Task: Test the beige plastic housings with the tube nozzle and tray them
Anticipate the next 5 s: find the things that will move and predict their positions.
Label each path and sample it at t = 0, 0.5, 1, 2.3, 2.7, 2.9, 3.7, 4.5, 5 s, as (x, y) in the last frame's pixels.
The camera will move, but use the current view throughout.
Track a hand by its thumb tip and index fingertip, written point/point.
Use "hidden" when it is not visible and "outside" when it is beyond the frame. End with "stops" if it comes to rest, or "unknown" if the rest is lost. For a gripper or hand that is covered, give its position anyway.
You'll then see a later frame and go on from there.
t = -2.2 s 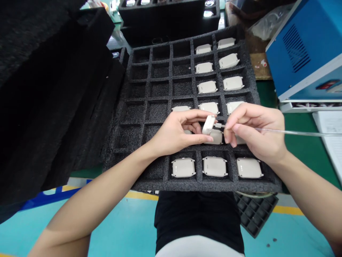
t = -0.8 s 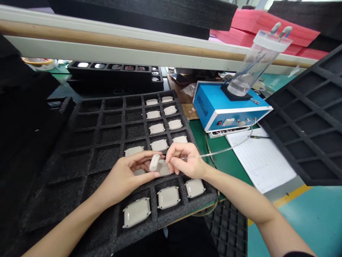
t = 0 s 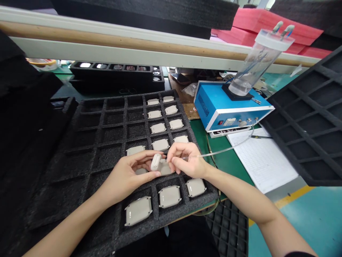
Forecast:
beige plastic housing: (156, 162) (156, 162) (156, 162) (156, 163) (156, 163) (156, 163) (130, 126) (137, 135) (137, 135)
left hand: (163, 171)/(162, 155) (163, 172)/(163, 155) (163, 171)/(163, 155) (162, 172)/(163, 155) (162, 172)/(163, 155) (162, 172)/(163, 156) (131, 125)/(132, 123) unknown

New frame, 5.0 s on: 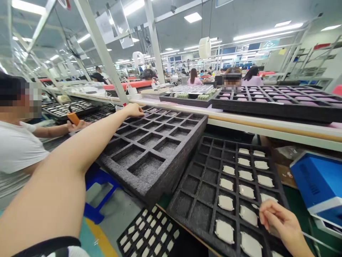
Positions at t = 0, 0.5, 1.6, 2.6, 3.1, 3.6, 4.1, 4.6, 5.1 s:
purple plastic housing: hidden (154, 95) (243, 196) (248, 197) (250, 201) stops
clear tube with nozzle: (310, 237) (311, 241) (326, 246) (308, 234) (294, 224) stops
left hand: (147, 115)/(143, 113) (161, 102)/(157, 98) (250, 197)/(249, 190) (253, 208)/(254, 192) (253, 213)/(257, 197) stops
right hand: (262, 207)/(261, 214) (261, 212)/(260, 218) (275, 211)/(275, 215) (268, 212)/(267, 216) (265, 207)/(266, 213) stops

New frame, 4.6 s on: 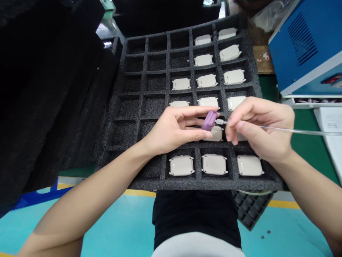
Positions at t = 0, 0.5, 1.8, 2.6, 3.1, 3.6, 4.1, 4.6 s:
clear tube with nozzle: (286, 130) (289, 131) (310, 129) (309, 131) (311, 131) (309, 131) (310, 131) (313, 132)
left hand: (214, 138)/(221, 110) (214, 139)/(222, 109) (218, 131)/(217, 112) stops

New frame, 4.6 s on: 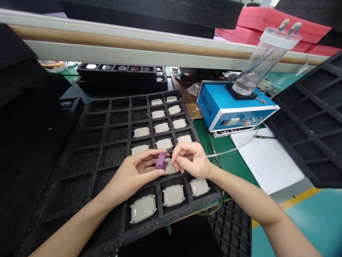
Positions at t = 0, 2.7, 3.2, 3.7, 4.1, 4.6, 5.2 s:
clear tube with nozzle: (211, 156) hidden hidden (212, 165) (214, 151) (211, 154) (211, 154)

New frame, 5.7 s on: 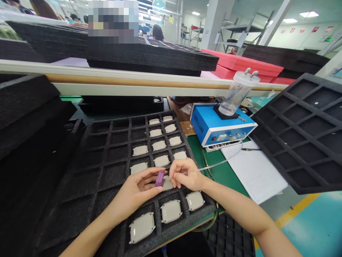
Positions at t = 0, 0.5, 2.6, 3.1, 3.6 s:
purple plastic housing: (160, 179) (161, 179) (139, 139) (139, 139) (139, 136)

